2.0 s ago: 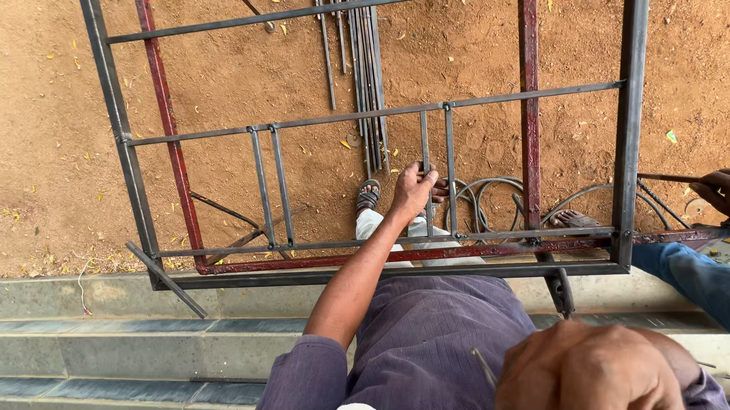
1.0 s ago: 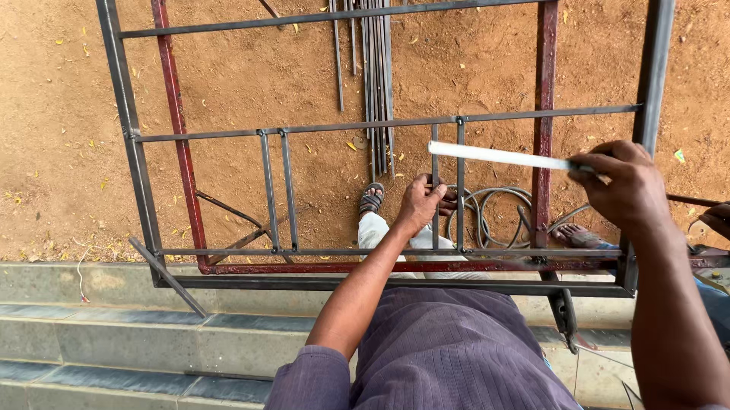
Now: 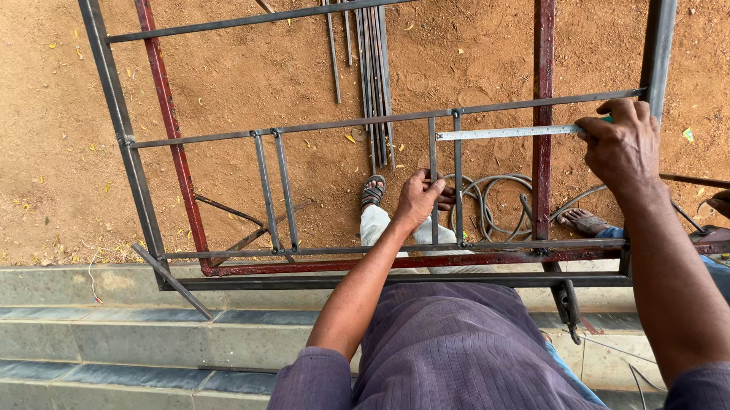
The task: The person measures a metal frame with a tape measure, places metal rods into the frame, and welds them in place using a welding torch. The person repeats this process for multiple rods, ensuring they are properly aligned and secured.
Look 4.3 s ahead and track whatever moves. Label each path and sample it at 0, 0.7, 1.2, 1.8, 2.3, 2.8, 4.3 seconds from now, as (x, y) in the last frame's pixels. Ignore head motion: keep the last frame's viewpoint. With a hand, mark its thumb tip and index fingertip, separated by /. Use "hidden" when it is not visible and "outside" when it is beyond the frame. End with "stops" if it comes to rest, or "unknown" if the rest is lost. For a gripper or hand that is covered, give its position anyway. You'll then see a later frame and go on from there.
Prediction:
tape measure: (595, 126) (597, 126) (597, 124) (598, 123) (554, 145) (543, 143) (539, 151)
right hand: (582, 132)/(581, 131) (582, 131)/(580, 130) (582, 129)/(579, 129) (582, 130)/(580, 128) (551, 144)/(552, 129) (553, 129)/(571, 107) (532, 160)/(549, 129)

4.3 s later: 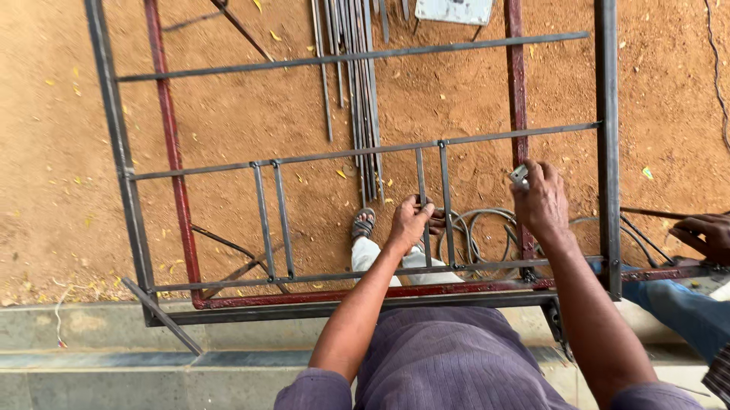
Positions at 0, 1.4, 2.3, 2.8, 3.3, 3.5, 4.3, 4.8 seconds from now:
tape measure: (520, 177) hidden (570, 270) (574, 186) (575, 179) (573, 176) (576, 152) (575, 142)
right hand: (514, 184)/(528, 157) outside (564, 298)/(547, 287) (561, 192)/(568, 186) (563, 182)/(568, 178) (561, 178)/(567, 175) (566, 155)/(570, 153) (566, 146)/(568, 142)

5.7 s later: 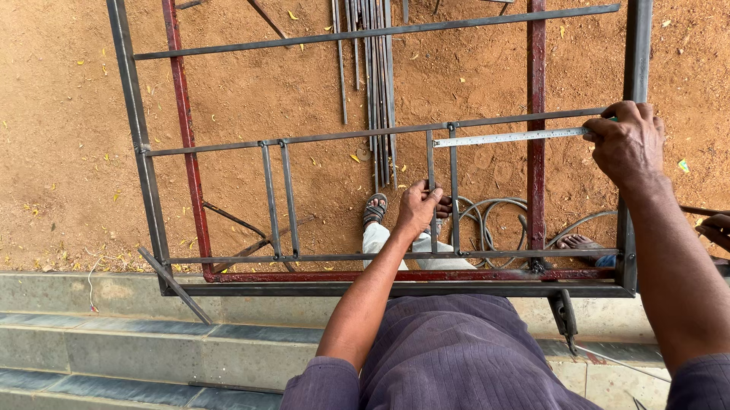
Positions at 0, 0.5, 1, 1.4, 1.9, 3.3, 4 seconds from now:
tape measure: (597, 130) (597, 131) (597, 131) (566, 159) (545, 164) (554, 172) (554, 172)
right hand: (586, 135)/(589, 133) (586, 135)/(590, 131) (588, 135)/(589, 132) (556, 162)/(556, 150) (543, 160)/(553, 142) (435, 128)/(428, 110) (490, 130)/(492, 116)

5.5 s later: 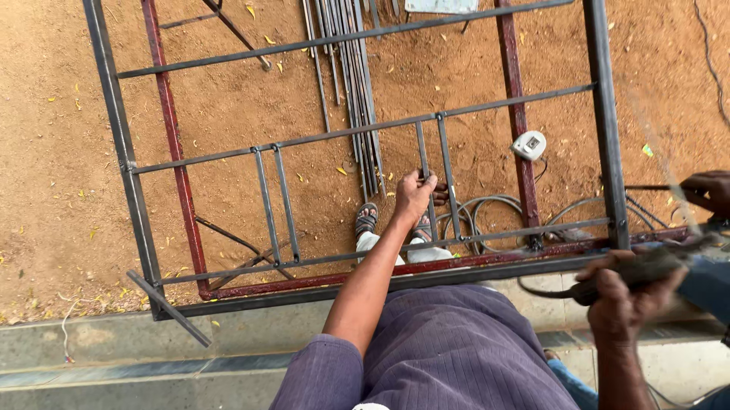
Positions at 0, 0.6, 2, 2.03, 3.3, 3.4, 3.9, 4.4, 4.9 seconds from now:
welding electrode holder: (633, 273) (488, 207) (473, 210) (473, 210) (470, 213) (470, 214) (470, 214) (481, 214) (490, 217)
right hand: (602, 272)/(645, 261) (460, 230)/(506, 181) (447, 236)/(487, 182) (447, 236)/(488, 182) (447, 241)/(484, 185) (447, 241)/(483, 185) (446, 242)/(481, 186) (452, 240)/(493, 186) (459, 240)/(501, 190)

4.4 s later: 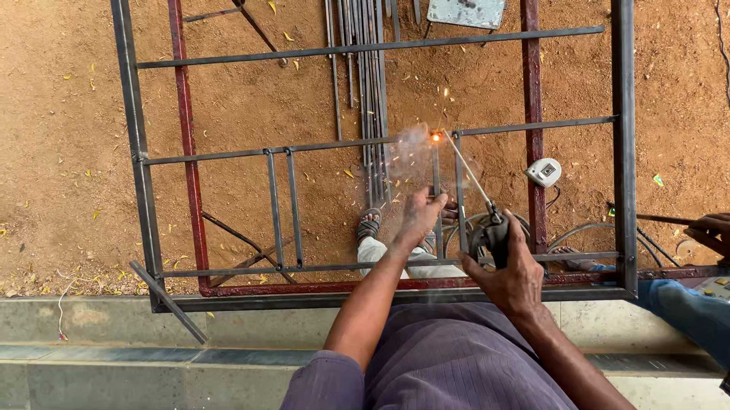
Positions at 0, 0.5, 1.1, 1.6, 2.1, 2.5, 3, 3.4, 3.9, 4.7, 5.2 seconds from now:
tape measure: (544, 172) (544, 172) (544, 172) (544, 172) (544, 172) (544, 172) (544, 172) (544, 172) (541, 166) (493, 239) (476, 253)
welding electrode holder: (496, 236) (507, 239) (585, 281) (610, 305) (596, 306) (593, 309) (590, 306) (580, 301) stops
short metal rod: (437, 199) (436, 200) (439, 193) (444, 185) (441, 186) (435, 187) stops
left hand: (445, 198)/(445, 198) (445, 196)/(446, 194) (445, 191)/(448, 191) (452, 182)/(452, 182) (449, 182)/(450, 182) (442, 184)/(443, 188) (442, 239)/(438, 228) (442, 246)/(436, 233) (440, 241)/(425, 213) (437, 225)/(426, 217) (438, 224)/(441, 235)
right hand: (463, 258)/(511, 209) (470, 259)/(518, 213) (539, 279)/(593, 277) (574, 280)/(629, 309) (572, 279)/(606, 298) (564, 280)/(584, 296) (560, 281)/(578, 289) (536, 293)/(542, 295) (516, 177)/(551, 146) (471, 231)/(474, 216) (468, 246)/(463, 228)

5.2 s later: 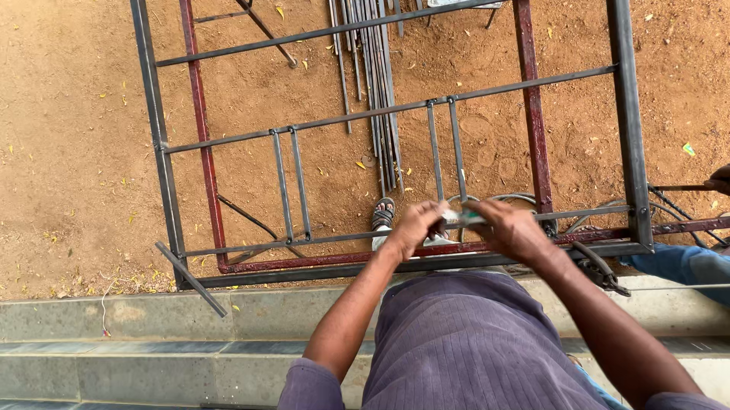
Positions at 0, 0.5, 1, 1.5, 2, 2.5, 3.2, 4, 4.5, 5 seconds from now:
tape measure: (470, 218) (566, 187) (558, 176) (559, 174) (560, 174) (561, 173) (560, 174) (560, 174) (554, 176) (541, 171)
left hand: (441, 204)/(445, 215) (423, 215)/(416, 211) (444, 231)/(434, 224) (431, 207)/(424, 194) (434, 159)/(423, 164) (428, 170)/(420, 177) (430, 169)/(426, 176) (430, 165)/(429, 172) (427, 167)/(434, 170) (427, 165)/(428, 171)
right hand: (472, 223)/(466, 206) (562, 193)/(558, 184) (553, 182)/(546, 177) (553, 180)/(547, 176) (554, 180)/(547, 178) (549, 182)/(546, 176) (550, 181)/(547, 177) (551, 181)/(545, 178) (541, 187)/(545, 167) (534, 173)/(540, 155)

